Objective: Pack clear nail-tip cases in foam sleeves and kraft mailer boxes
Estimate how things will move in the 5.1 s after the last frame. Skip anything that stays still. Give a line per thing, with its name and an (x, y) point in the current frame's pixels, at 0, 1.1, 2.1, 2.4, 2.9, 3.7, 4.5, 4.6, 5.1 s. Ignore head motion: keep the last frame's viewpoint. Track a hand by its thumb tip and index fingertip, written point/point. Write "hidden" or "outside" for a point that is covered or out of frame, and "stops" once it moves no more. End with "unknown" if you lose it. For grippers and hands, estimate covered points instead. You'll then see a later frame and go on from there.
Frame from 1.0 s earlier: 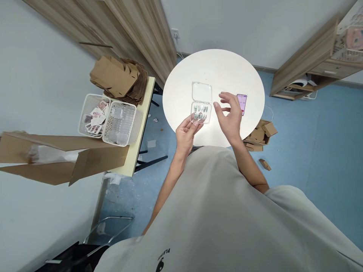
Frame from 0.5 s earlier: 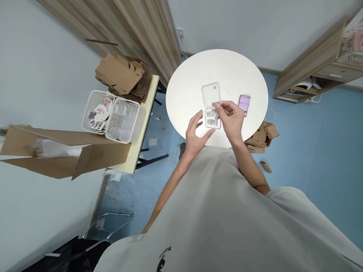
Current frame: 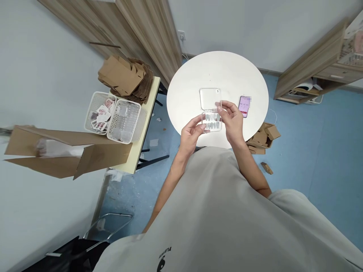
clear nail-tip case: (212, 119) (215, 108) (218, 108) (218, 108) (216, 108) (213, 109) (215, 108) (216, 108) (217, 111)
left hand: (206, 125)/(205, 114) (203, 117)/(204, 111) (203, 121)/(203, 111) (203, 120)/(203, 111) (202, 119)/(201, 110) (199, 119)/(198, 110) (201, 117)/(200, 109) (202, 117)/(200, 109) (205, 118)/(203, 111)
right hand: (218, 107)/(219, 102) (224, 90)/(219, 97) (235, 85)/(228, 96) (236, 87)/(227, 96) (230, 85)/(226, 95) (229, 90)/(220, 96) (232, 95)/(225, 82) (233, 96)/(226, 81) (236, 100)/(225, 88)

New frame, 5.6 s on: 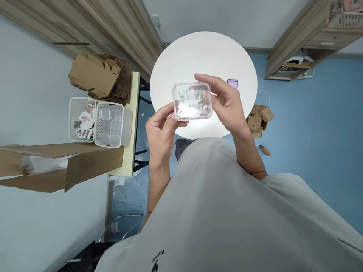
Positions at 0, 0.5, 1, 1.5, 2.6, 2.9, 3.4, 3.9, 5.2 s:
clear nail-tip case: (192, 102) (196, 105) (196, 103) (199, 102) (202, 105) (203, 105) (195, 105) (170, 106) (167, 105)
left hand: (180, 110)/(179, 103) (182, 117)/(182, 108) (181, 118)/(181, 107) (186, 118)/(186, 105) (192, 119)/(190, 108) (193, 117)/(190, 108) (186, 114)/(184, 107) (154, 111)/(160, 108) (87, 118)/(93, 113)
right hand: (201, 91)/(193, 80) (206, 75)/(194, 97) (192, 95)/(189, 94) (199, 95)/(193, 93) (200, 99)/(197, 94) (194, 100)/(198, 96) (180, 97)/(189, 97) (164, 86)/(166, 80) (160, 102)/(167, 101)

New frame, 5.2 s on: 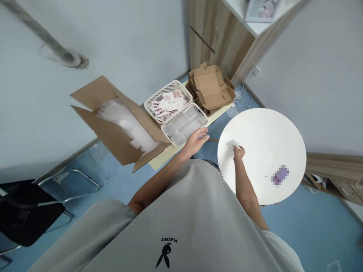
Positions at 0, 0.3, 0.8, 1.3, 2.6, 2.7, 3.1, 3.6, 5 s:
white foam sleeve: hidden hidden hidden (124, 119) (227, 35) (250, 15) (309, 117) (280, 147) (259, 151)
left hand: (210, 136)/(209, 129) (156, 129)/(159, 122) (144, 142)/(144, 137) (150, 146)/(150, 139) (148, 120)/(141, 106) (148, 118)/(147, 106) (213, 122)/(219, 113) (258, 159)/(245, 161) (238, 156)/(239, 156)
right hand: (234, 142)/(238, 145) (223, 125)/(228, 123) (122, 138)/(118, 134) (129, 110)/(129, 108) unknown

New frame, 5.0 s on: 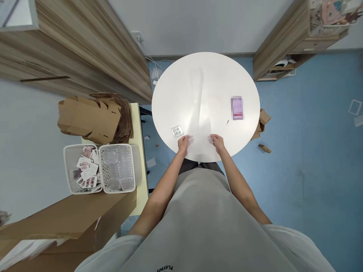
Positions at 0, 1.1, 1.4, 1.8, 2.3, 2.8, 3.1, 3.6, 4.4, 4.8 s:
clear nail-tip case: (177, 131) (177, 130) (195, 142) (195, 143) (194, 143) (190, 144) (192, 143) stops
white foam sleeve: (199, 113) (198, 112) (199, 112) (200, 111) (197, 110) (192, 107) (193, 108) (197, 109) stops
left hand: (189, 136)/(191, 136) (178, 137)/(173, 125) (192, 148)/(197, 138) (192, 149)/(197, 139) (192, 148)/(195, 139) (187, 143)/(188, 143) (187, 143)/(188, 142) (189, 139)/(187, 143) unknown
right hand: (210, 134)/(210, 136) (213, 141)/(215, 142) (212, 146)/(213, 148) (212, 146)/(212, 149) (197, 149)/(196, 151) (191, 147)/(192, 147) (197, 143)/(200, 142) (196, 141)/(199, 144) (200, 152)/(193, 141) (200, 154)/(193, 141)

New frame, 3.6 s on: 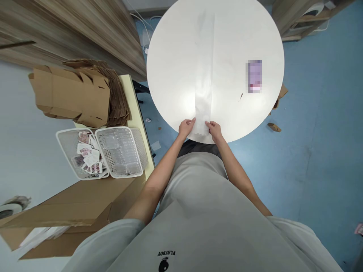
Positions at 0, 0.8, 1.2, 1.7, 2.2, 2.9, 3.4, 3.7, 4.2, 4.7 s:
white foam sleeve: (204, 80) (205, 79) (204, 81) (199, 77) (200, 78) (206, 85) (206, 92) (209, 90) (209, 92) (203, 95)
right hand: (204, 120)/(206, 124) (208, 133)/(199, 121) (208, 135)/(200, 121) (204, 122)/(202, 120) (203, 113)/(206, 110) (203, 127)/(201, 117) (206, 121)/(207, 121) (207, 114)/(207, 110) (205, 126)/(205, 115) (206, 123)/(207, 119)

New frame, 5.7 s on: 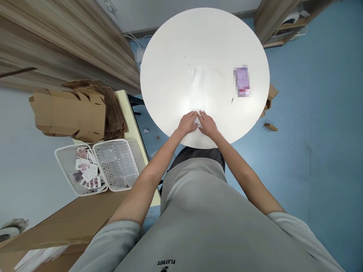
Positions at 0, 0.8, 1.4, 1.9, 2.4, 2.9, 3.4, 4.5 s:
white foam sleeve: (198, 100) (198, 107) (200, 108) (197, 118) (198, 111) (199, 113) (199, 125) (199, 120)
left hand: (196, 124)/(198, 114) (197, 123)/(194, 127) (196, 126)/(201, 117) (197, 136)/(199, 129) (196, 120)/(197, 114) (195, 123)/(199, 115) (194, 138)/(198, 129) (194, 118)/(199, 115)
right hand: (201, 124)/(197, 114) (203, 122)/(203, 118) (202, 124)/(200, 117) (203, 135)/(201, 128) (202, 119)/(202, 114) (202, 123)/(199, 116) (202, 137)/(199, 129) (204, 118)/(200, 116)

